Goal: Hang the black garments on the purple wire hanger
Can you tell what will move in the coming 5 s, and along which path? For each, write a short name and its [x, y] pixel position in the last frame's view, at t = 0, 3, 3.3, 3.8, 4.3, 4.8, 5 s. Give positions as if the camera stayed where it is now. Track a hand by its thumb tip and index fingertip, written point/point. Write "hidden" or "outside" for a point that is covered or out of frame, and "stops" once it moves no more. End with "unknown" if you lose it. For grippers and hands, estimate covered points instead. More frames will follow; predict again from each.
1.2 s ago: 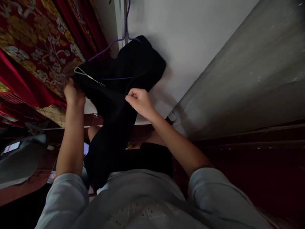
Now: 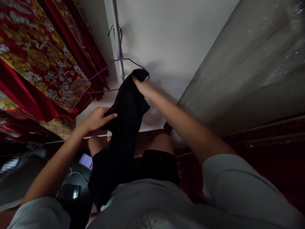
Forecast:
black zip-neck garment: [125, 127] hidden [120, 129] [125, 106] [133, 117] [120, 107] [120, 116]
purple wire hanger: [118, 73] hidden [99, 91] [112, 52] [122, 71] [117, 69] [117, 69]
right hand: [132, 76]/[131, 78] [136, 91]/[133, 84] [138, 86]/[139, 90] [166, 44]/[159, 46] [173, 58]/[172, 59] [132, 125]/[133, 125] [146, 123]/[145, 128]

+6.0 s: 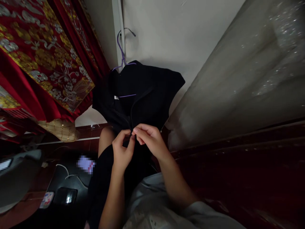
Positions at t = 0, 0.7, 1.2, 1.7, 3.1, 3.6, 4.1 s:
black zip-neck garment: [130, 121] [131, 115] [133, 123] [132, 129] [135, 135] [134, 119] [121, 138]
left hand: [135, 135]/[135, 134] [138, 129]/[143, 128] [129, 66]/[126, 72] [97, 111]/[99, 113] [129, 112]/[126, 116] [130, 104]/[135, 106] [116, 122]/[120, 116]
right hand: [133, 128]/[134, 136] [138, 61]/[139, 75] [132, 88]/[136, 95] [143, 113]/[145, 119] [150, 114]/[150, 123] [132, 125]/[127, 111] [132, 119]/[127, 116]

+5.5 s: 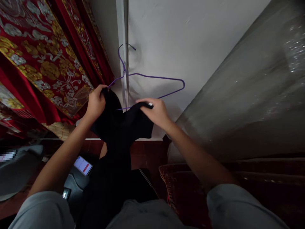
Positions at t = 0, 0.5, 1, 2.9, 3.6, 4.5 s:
black zip-neck garment: [120, 137] [133, 123] [125, 123] [123, 133] [137, 131] [131, 127]
purple wire hanger: [131, 88] [128, 78] [126, 80] [128, 85] stops
left hand: [103, 94]/[108, 88] [97, 89]/[102, 95] unknown

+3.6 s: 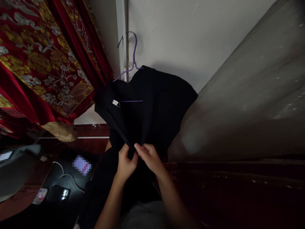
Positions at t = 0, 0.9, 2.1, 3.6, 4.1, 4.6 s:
black zip-neck garment: [138, 130] [131, 127] [127, 132] [149, 144] [150, 151] [129, 140]
left hand: [137, 151]/[138, 142] [141, 146]/[145, 145] [97, 122]/[97, 125] [133, 159]/[139, 142] [152, 157]/[154, 149] [110, 134]/[103, 139]
right hand: [134, 143]/[141, 155] [136, 78]/[135, 86] [138, 135]/[135, 142] [161, 83]/[149, 97] unknown

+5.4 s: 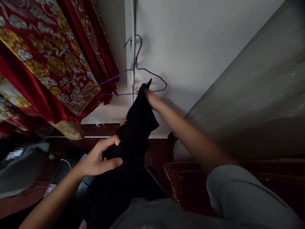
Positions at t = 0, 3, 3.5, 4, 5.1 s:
black zip-neck garment: [133, 140] [143, 125] [141, 121] [148, 124] [130, 123]
purple wire hanger: [134, 79] [134, 79] [134, 79] [143, 65] [130, 45]
left hand: [121, 155]/[117, 151] [107, 86]/[111, 87] [109, 89]/[114, 88] [119, 80]/[125, 78] [110, 124]/[110, 118]

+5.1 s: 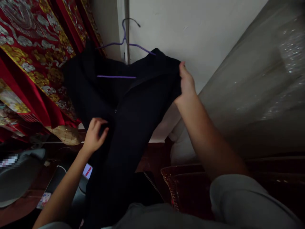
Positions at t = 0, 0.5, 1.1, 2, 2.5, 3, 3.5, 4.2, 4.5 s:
black zip-neck garment: [125, 127] [122, 128] [138, 124] [138, 128] [133, 124] [125, 123] [135, 139] [131, 135] [133, 141]
purple wire hanger: [123, 59] [118, 67] [133, 84] [130, 90] [128, 90] stops
left hand: [106, 128]/[105, 123] [111, 135]/[106, 124] [125, 109]/[124, 115] [122, 116]/[120, 116] [190, 123]/[176, 125] [165, 111]/[154, 112] [132, 124]/[126, 123] [128, 132]/[127, 129] [133, 136]/[132, 137]
right hand: [180, 63]/[164, 64] [169, 68]/[154, 70] [201, 71]/[183, 78] [194, 82]/[177, 86] [183, 140]/[185, 136] [116, 194]/[114, 193] [154, 151]/[157, 147] [133, 136]/[134, 140] [132, 129]/[137, 134]

